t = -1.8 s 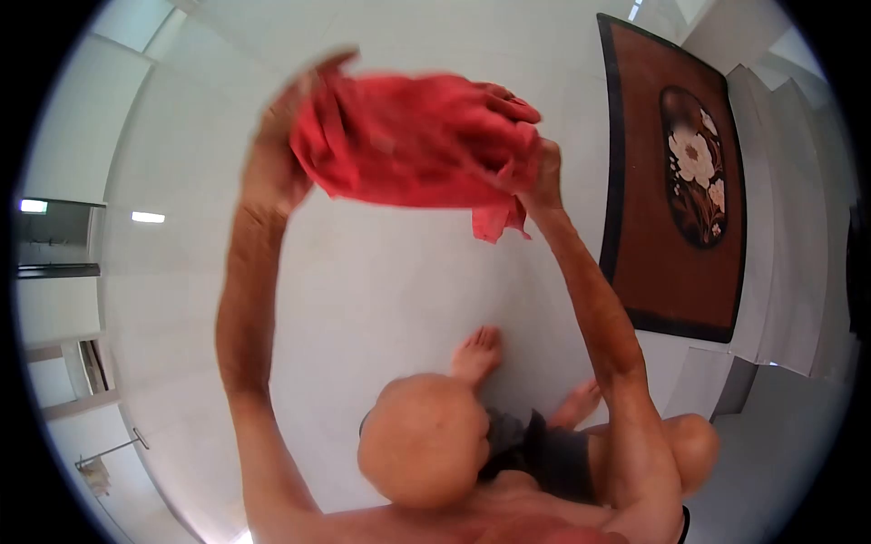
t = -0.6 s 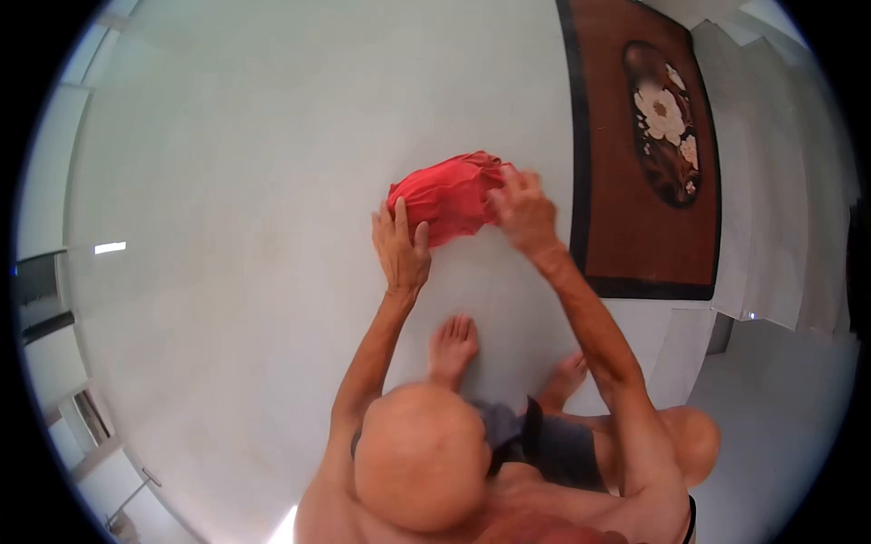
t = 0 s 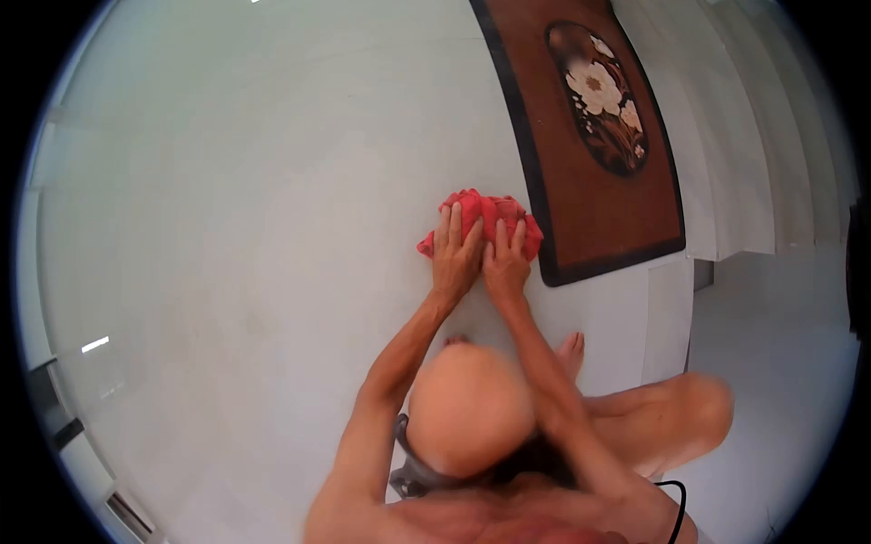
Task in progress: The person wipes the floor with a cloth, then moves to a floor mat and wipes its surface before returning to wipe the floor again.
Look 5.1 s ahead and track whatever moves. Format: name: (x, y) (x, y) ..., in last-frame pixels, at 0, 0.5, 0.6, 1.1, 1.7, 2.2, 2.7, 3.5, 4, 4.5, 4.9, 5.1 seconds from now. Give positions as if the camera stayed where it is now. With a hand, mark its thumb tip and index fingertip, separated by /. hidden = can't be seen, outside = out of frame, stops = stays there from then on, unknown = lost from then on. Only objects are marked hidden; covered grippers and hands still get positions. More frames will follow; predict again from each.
red cloth: (482, 223) (462, 169) (460, 161) (460, 163) (465, 145) (403, 115) (287, 169) (314, 142) (371, 150) (463, 92) (298, 124) (285, 172)
left hand: (479, 242)/(478, 219) (452, 185)/(452, 158) (447, 177)/(446, 149) (431, 188)/(432, 153) (463, 157)/(466, 135) (405, 139)/(399, 116) (287, 191)/(276, 176) (313, 164)/(303, 146) (371, 174)/(361, 154) (468, 101)/(469, 82) (300, 153)/(288, 129) (297, 196)/(278, 181)
right hand: (486, 242)/(501, 218) (455, 186)/(475, 160) (448, 180)/(470, 153) (456, 169)/(470, 149) (471, 152)/(475, 135) (410, 121)/(405, 103) (305, 187)/(289, 165) (325, 159)/(313, 134) (381, 172)/(374, 147) (486, 97)/(487, 82) (298, 135)/(295, 123) (293, 192)/(282, 173)

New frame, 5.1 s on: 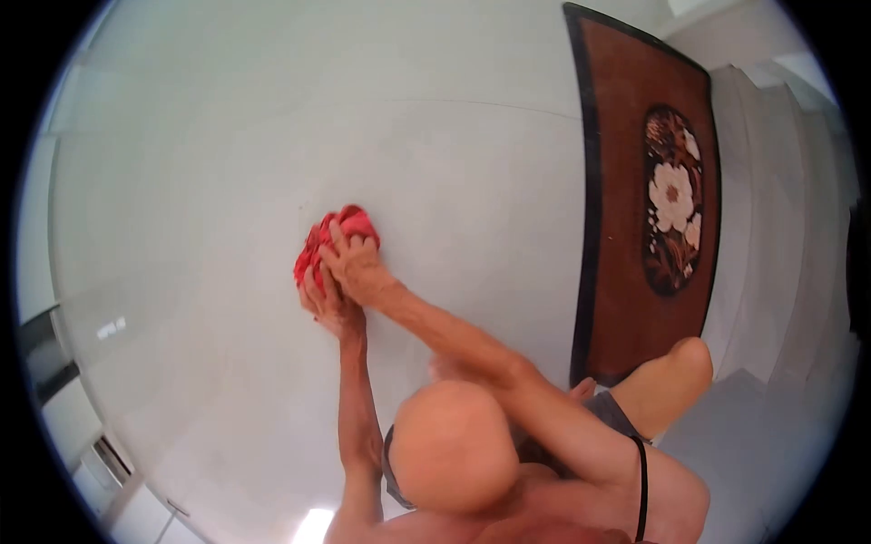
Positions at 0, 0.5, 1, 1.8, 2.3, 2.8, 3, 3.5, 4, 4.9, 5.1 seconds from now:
red cloth: (335, 245) (481, 254) (525, 232) (548, 217) (556, 196) (551, 202) (551, 210) (538, 215) (654, 192) (624, 244) (626, 201)
left hand: (347, 274)/(327, 259) (477, 273)/(475, 253) (523, 247)/(530, 228) (536, 228)/(550, 207) (547, 210)/(554, 195) (544, 216)/(555, 197) (541, 224)/(551, 205) (543, 229)/(551, 217) (652, 181)/(659, 170) (610, 258)/(628, 245) (615, 211)/(629, 198)
right hand: (343, 269)/(332, 243) (487, 273)/(488, 245) (535, 247)/(547, 222) (561, 223)/(581, 200) (570, 202)/(580, 176) (565, 213)/(577, 190) (564, 215)/(576, 191) (564, 243)/(566, 228) (675, 197)/(679, 193) (620, 262)/(636, 243) (629, 216)/(640, 201)

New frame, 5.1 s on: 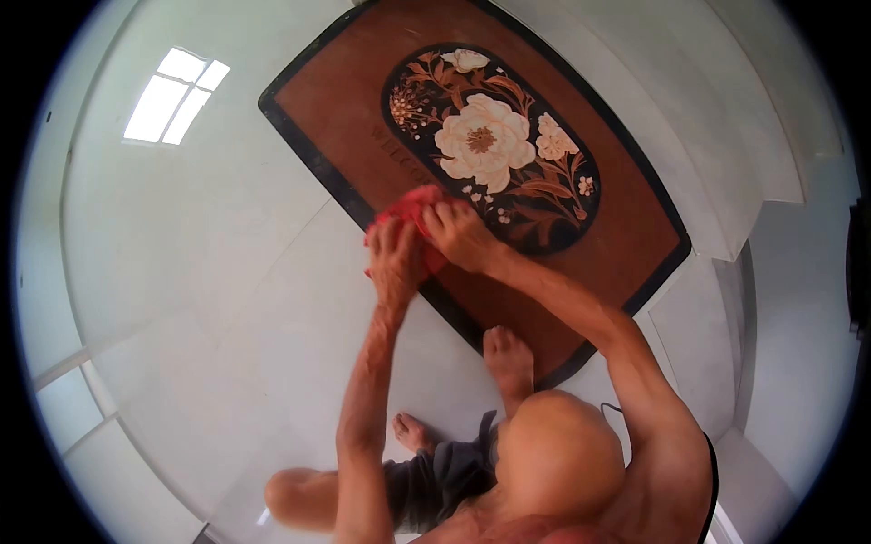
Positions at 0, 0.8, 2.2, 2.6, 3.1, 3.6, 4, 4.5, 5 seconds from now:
red cloth: (414, 226) (507, 274) (352, 180) (537, 248) (404, 135) (402, 239) (317, 182) (383, 296) (326, 220)
left hand: (415, 242)/(411, 222) (512, 301)/(514, 281) (338, 195)/(335, 185) (539, 268)/(545, 252) (394, 140)/(397, 126) (397, 271)/(393, 252) (304, 191)/(309, 176) (384, 324)/(379, 310) (331, 230)/(323, 221)
right hand: (434, 231)/(428, 209) (528, 295)/(534, 272) (364, 190)/(363, 183) (562, 266)/(568, 241) (430, 132)/(425, 117) (418, 249)/(417, 241) (329, 183)/(332, 167) (405, 302)/(390, 284) (364, 214)/(346, 196)

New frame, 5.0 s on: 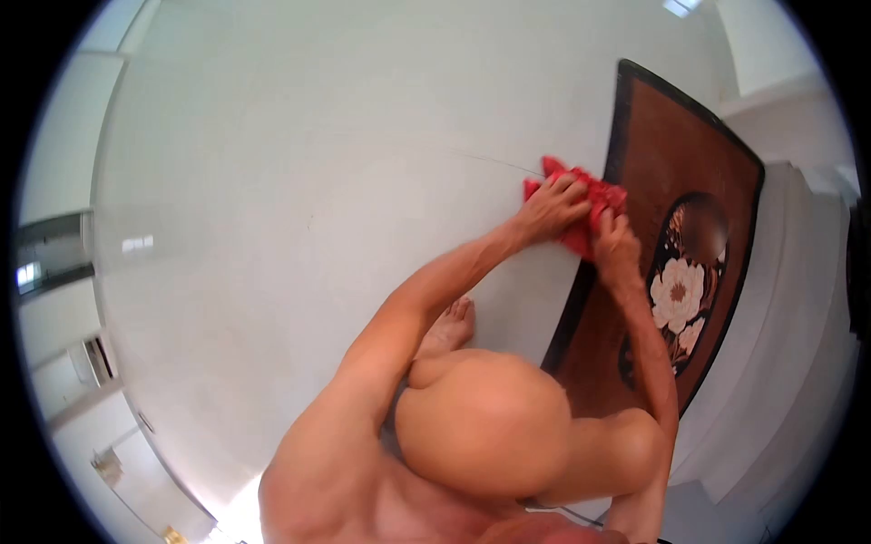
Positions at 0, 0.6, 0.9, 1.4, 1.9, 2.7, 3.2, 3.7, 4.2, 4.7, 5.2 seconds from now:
red cloth: (577, 204) (428, 251) (416, 207) (467, 198) (511, 113) (561, 150) (537, 232) (577, 158) (667, 116) (643, 230) (658, 136)
left hand: (575, 217)/(583, 207) (411, 278)/(408, 268) (391, 222)/(393, 211) (439, 218)/(444, 206) (496, 120)/(496, 108) (545, 148)/(548, 140) (520, 241)/(523, 235) (566, 158)/(565, 150) (665, 102)/(662, 91) (627, 239)/(636, 231) (655, 131)/(660, 127)
right hand: (596, 237)/(607, 215) (448, 274)/(438, 249) (430, 225)/(421, 199) (473, 230)/(477, 200) (514, 138)/(522, 120) (558, 173)/(570, 154) (533, 263)/(553, 239) (573, 180)/(587, 165) (696, 129)/(699, 110) (651, 259)/(663, 237) (672, 149)/(679, 137)

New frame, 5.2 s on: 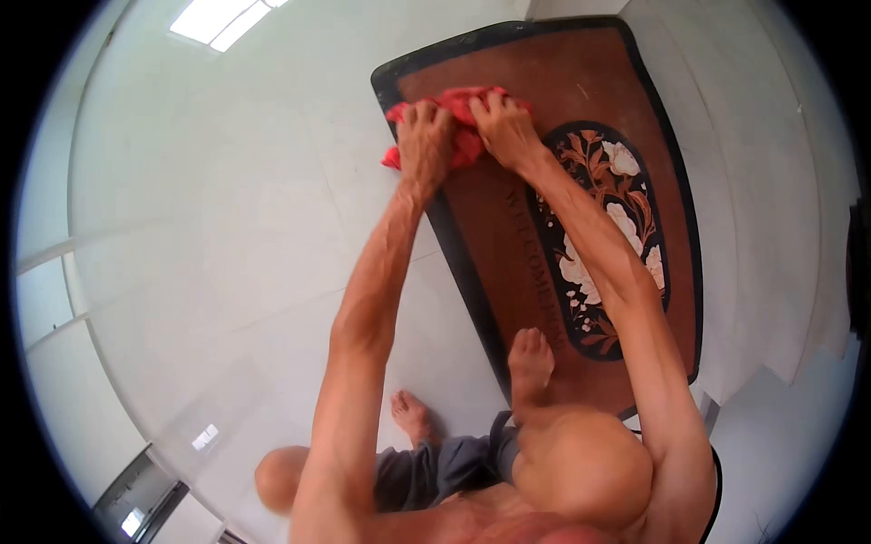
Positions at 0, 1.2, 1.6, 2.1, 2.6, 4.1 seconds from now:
red cloth: (455, 126) (504, 207) (575, 249) (639, 239) (617, 44) (535, 150)
left hand: (447, 126)/(447, 117) (503, 215)/(510, 207) (587, 248)/(592, 209) (529, 234)/(532, 210) stops
right hand: (484, 121)/(479, 102) (507, 243)/(531, 177) (566, 269)/(596, 233) (642, 242)/(660, 244) (643, 37)/(650, 37) (533, 170)/(537, 139)

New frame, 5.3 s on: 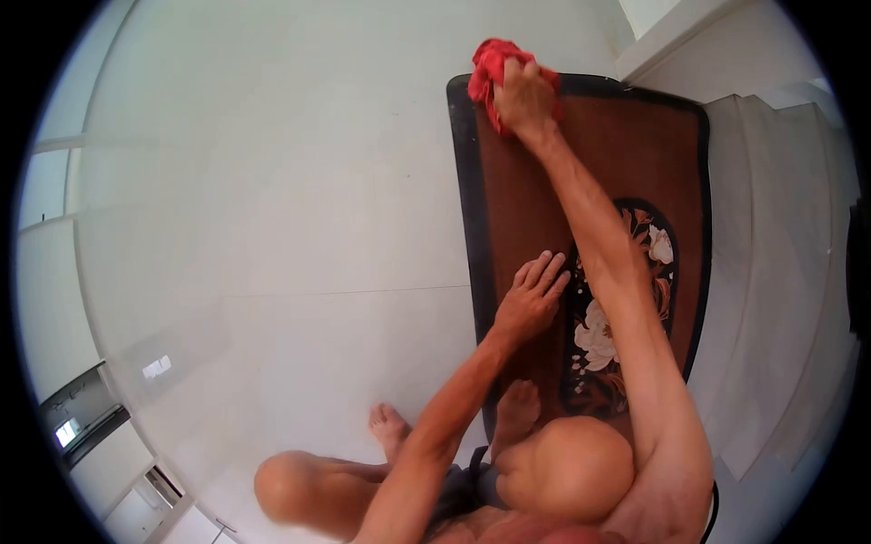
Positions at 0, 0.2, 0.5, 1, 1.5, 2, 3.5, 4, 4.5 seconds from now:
red cloth: (504, 82) (500, 32) (515, 202) (465, 79) (382, 258) (398, 250) stops
brown floral floor mat: (593, 286) (593, 286) (593, 286) (593, 286) (593, 286) (593, 286) (598, 302) (594, 314) (562, 346)
left hand: (551, 296)/(565, 274) (550, 297)/(564, 274) (549, 306)/(558, 287) (551, 295)/(563, 274) (546, 291)/(563, 273) (531, 325)/(545, 311) (492, 300)/(472, 272) (496, 295)/(492, 292) (395, 256)/(392, 247)
right hand: (493, 83)/(507, 71) (505, 33)/(526, 28) (512, 224)/(521, 196) (445, 54)/(464, 46) (393, 268)/(397, 237) (564, 327)/(584, 310) (577, 453)/(573, 457) (568, 427)/(584, 427) (503, 323)/(527, 292)

